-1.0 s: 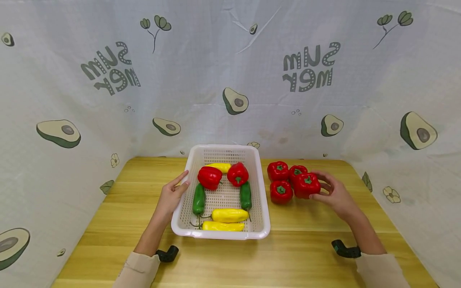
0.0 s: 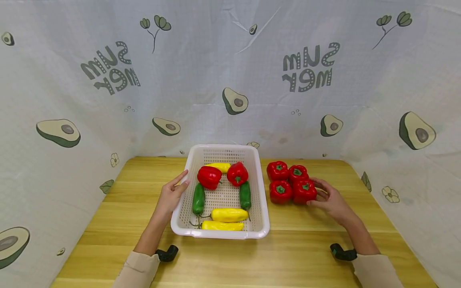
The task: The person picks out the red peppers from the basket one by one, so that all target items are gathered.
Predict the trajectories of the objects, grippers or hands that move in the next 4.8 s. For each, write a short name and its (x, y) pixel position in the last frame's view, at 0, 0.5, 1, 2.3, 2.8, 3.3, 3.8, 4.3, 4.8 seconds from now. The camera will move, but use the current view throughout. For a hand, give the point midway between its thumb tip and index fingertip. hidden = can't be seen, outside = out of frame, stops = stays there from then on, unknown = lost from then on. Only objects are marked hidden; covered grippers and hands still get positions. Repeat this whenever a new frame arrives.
red bell pepper: (209, 178) (209, 178) (209, 178) (209, 178) (209, 178) (209, 179) (209, 187) (210, 187) (210, 180)
right hand: (318, 190) (322, 174) (288, 158) (221, 160) (219, 167) (219, 176) (217, 186) (216, 185) (217, 179)

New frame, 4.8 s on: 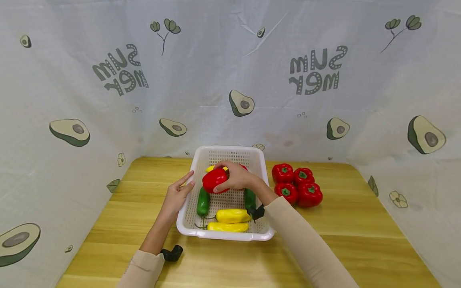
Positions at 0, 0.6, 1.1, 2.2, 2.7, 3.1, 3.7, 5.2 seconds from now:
red bell pepper: (215, 181) (220, 174) (226, 171) (262, 175) (283, 185) (290, 197) (287, 209) (292, 214)
right hand: (222, 180) (224, 173) (229, 166) (271, 175) (294, 185) (302, 198) (301, 211) (310, 208)

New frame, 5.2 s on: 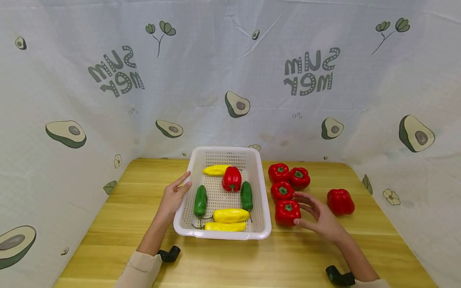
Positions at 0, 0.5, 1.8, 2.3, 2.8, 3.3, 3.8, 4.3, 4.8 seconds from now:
red bell pepper: (231, 179) (231, 179) (231, 179) (231, 179) (231, 179) (230, 182) (226, 184) (222, 186) (220, 182)
right hand: (305, 206) (293, 191) (244, 159) (237, 158) (235, 172) (237, 181) (232, 183) (227, 187) (226, 183)

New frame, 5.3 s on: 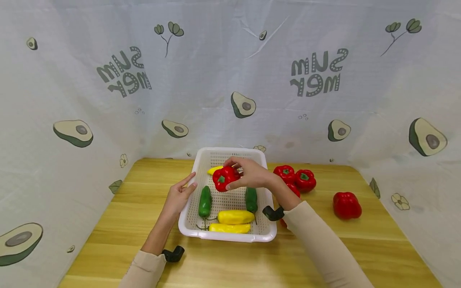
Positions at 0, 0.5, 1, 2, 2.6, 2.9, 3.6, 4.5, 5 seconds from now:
red bell pepper: (347, 206) (347, 206) (347, 206) (347, 206) (347, 206) (347, 206) (347, 206) (363, 208) (352, 207)
red bell pepper: (225, 178) (238, 171) (269, 168) (315, 186) (315, 197) stops
right hand: (233, 179) (249, 170) (283, 166) (333, 183) (332, 195) (329, 194) (334, 192) (371, 210) (358, 206)

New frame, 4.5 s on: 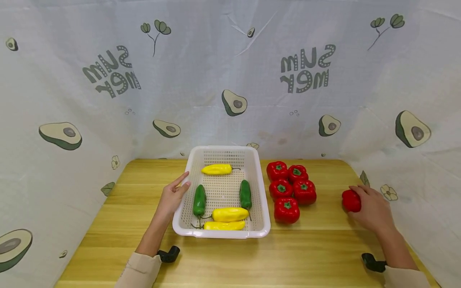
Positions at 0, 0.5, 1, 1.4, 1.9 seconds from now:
red bell pepper: (352, 200) (341, 199) (327, 203) (323, 212) (314, 214)
right hand: (362, 202) (349, 199) (340, 203) (336, 211) (328, 214)

